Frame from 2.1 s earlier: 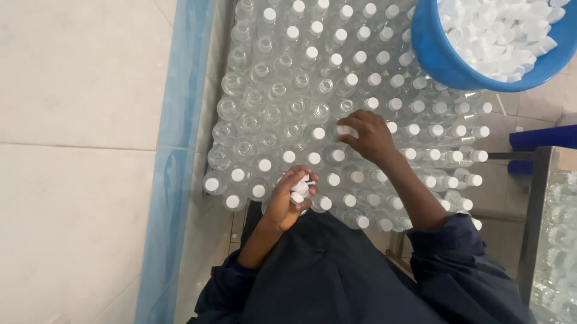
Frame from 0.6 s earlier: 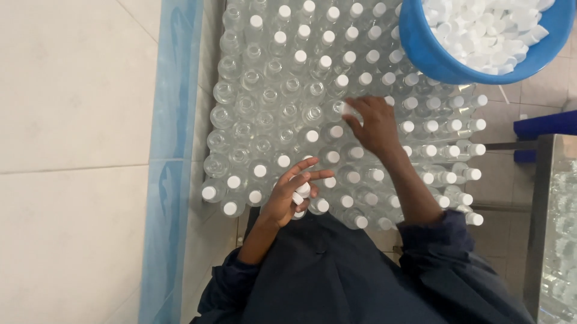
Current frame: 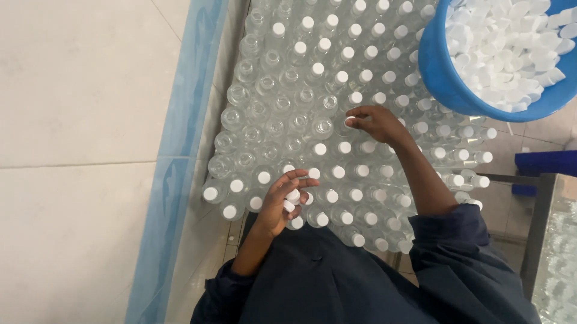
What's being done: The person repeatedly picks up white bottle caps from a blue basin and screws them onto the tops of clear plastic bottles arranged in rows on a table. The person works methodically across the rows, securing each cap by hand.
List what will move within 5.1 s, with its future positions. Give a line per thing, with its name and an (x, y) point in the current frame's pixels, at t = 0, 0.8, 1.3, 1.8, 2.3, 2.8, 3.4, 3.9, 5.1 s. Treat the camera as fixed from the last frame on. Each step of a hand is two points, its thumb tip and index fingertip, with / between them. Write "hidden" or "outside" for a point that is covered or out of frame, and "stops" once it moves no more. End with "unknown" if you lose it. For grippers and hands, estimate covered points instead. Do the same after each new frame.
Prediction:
white bottle cap: hidden (297, 185) (341, 114) (330, 97) stops
white bottle cap: hidden hidden hidden hidden hidden (290, 181) (328, 125) stops
left hand: (297, 180)/(306, 173) (285, 164)/(308, 184) (284, 179)/(313, 182) (278, 175)/(299, 176) (284, 163)/(301, 162) (293, 182)/(297, 171) (305, 187)/(308, 170) (296, 179)/(302, 166) (291, 175)/(294, 154)
right hand: (345, 123)/(346, 116) (330, 143)/(334, 126) (342, 109)/(339, 104) (323, 92)/(323, 92) (325, 96)/(328, 96) (317, 144)/(316, 131) (328, 134)/(328, 122) (324, 125)/(325, 120) (301, 166)/(299, 148)

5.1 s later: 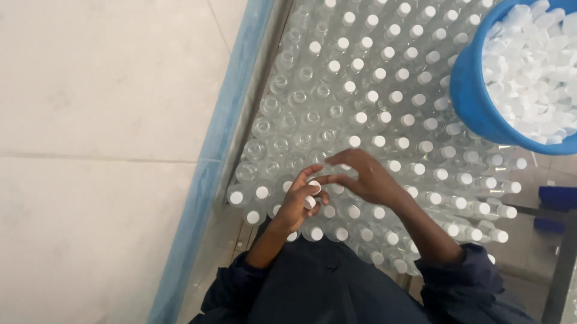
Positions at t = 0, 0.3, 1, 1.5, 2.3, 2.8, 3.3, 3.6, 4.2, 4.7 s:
white bottle cap: (314, 187) (324, 175) (328, 133) stops
white bottle cap: (309, 202) (311, 220) (293, 212) (300, 188) (317, 195) (320, 156) (322, 155) hidden hidden hidden
left hand: (319, 188)/(322, 168) (325, 201)/(318, 174) (297, 189)/(302, 177) (296, 177)/(301, 164) (309, 200)/(305, 177) (314, 172)/(308, 153) (319, 165)/(318, 150) (319, 157)/(318, 157) (499, 164)/(510, 138) (523, 129)/(523, 106)
right hand: (330, 180)/(329, 162) (326, 184)/(327, 169) (324, 133)/(327, 131) (325, 133)/(330, 120) (313, 199)/(310, 187) (321, 151)/(317, 148) (318, 156)/(317, 153) (322, 155)/(321, 154) (474, 212)/(470, 197) (482, 262)/(471, 255)

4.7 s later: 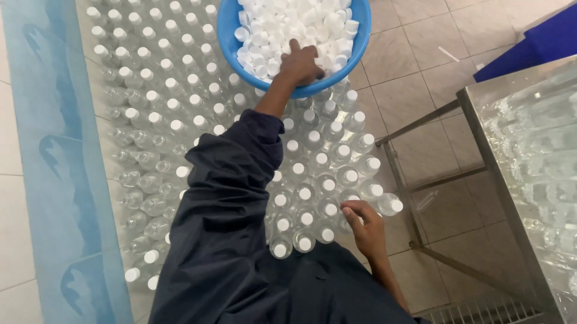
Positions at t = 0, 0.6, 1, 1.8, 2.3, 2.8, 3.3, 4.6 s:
handful of white bottle caps: hidden (258, 40) (232, 168) (102, 276) (107, 271) (114, 264) (132, 270) (98, 292)
white bottle cap: hidden hidden (228, 187) (156, 226) (150, 230) (160, 225) hidden hidden
white bottle cap: hidden hidden hidden (108, 272) (115, 270) (122, 261) (135, 269) (143, 241)
left hand: (324, 77)/(316, 58) (259, 18)/(254, 9) (217, 154)/(219, 145) (82, 267)/(89, 257) (95, 260)/(100, 249) (101, 253)/(108, 242) (114, 263)/(124, 249) (84, 282)/(91, 268)
right hand: (346, 210)/(341, 207) (327, 191)/(324, 186) (220, 194)/(224, 166) (156, 222)/(156, 218) (147, 230)/(151, 223) (158, 227)/(164, 218) (130, 260)/(126, 247) (137, 244)/(146, 238)

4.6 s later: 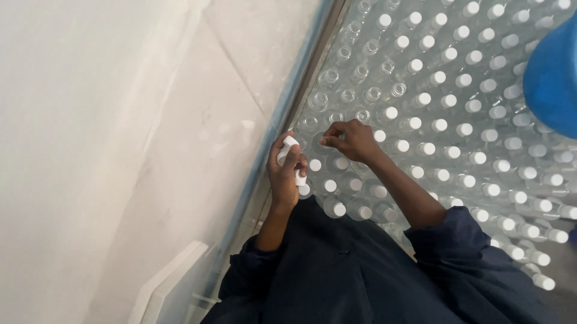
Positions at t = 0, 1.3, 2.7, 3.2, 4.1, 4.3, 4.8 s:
handful of white bottle caps: (291, 159) (275, 204) (290, 159) (310, 213) hidden hidden hidden
left hand: (296, 144)/(291, 133) (276, 181)/(283, 173) (296, 159)/(298, 144) (301, 179)/(329, 194) (301, 149)/(291, 145) (304, 145)/(293, 143) (303, 141)/(298, 141)
right hand: (320, 139)/(324, 138) (298, 152)/(293, 137) (297, 141)/(297, 135) (315, 210)/(313, 188) (298, 135)/(310, 139) (298, 135)/(315, 144) (303, 137)/(313, 143)

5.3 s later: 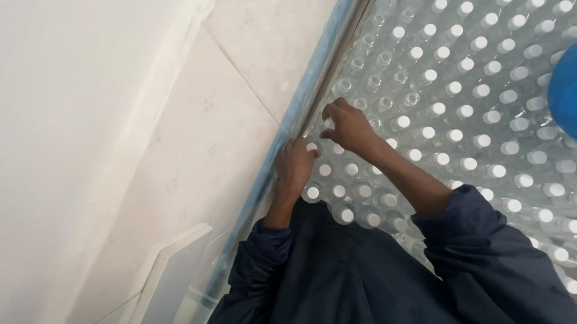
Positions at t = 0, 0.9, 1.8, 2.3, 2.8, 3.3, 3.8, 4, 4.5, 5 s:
white bottle cap: hidden hidden hidden hidden hidden hidden hidden hidden (379, 113) (371, 126)
left hand: (318, 150)/(306, 146) (313, 139)/(305, 128) (324, 126)/(321, 125) (330, 135)/(343, 130) (317, 134)/(325, 128) (337, 132)/(338, 122) (348, 124)/(344, 125) (348, 122)/(346, 126) (344, 132)/(350, 132) (336, 147)/(337, 138)
right hand: (324, 134)/(326, 118) (323, 116)/(328, 113) (322, 123)/(329, 121) (333, 161)/(330, 137) (347, 134)/(353, 115) (350, 119)/(350, 115) (348, 122)/(352, 122) (350, 124)/(354, 123) (378, 111)/(374, 109) (361, 163)/(355, 147)

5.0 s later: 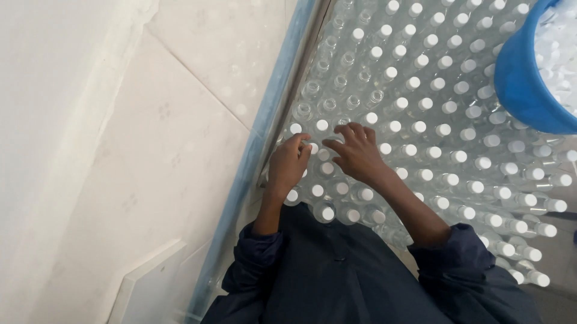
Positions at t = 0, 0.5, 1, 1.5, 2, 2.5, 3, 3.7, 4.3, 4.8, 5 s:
white bottle cap: (340, 121) (335, 134) (348, 119) (344, 118) (350, 119) (374, 116) (374, 116) (374, 116) hidden hidden hidden
white bottle cap: hidden hidden hidden hidden hidden hidden (396, 111) (378, 93) hidden hidden hidden
left hand: (309, 145)/(309, 136) (330, 144)/(332, 133) (326, 125)/(325, 113) (343, 128)/(335, 121) (340, 120)/(338, 125) (373, 111)/(347, 83) (362, 97)/(349, 87) (359, 105)/(353, 93) (374, 96)/(373, 94) (383, 107)/(376, 102) (379, 105)/(372, 103)
right hand: (335, 159)/(327, 143) (334, 142)/(341, 131) (346, 127)/(346, 113) (342, 120)/(346, 119) (343, 118)/(348, 120) (375, 113)/(375, 105) (394, 116)/(401, 107) (376, 97)/(379, 92) (374, 89)/(371, 91) (380, 94)/(384, 109) (380, 93)/(390, 109)

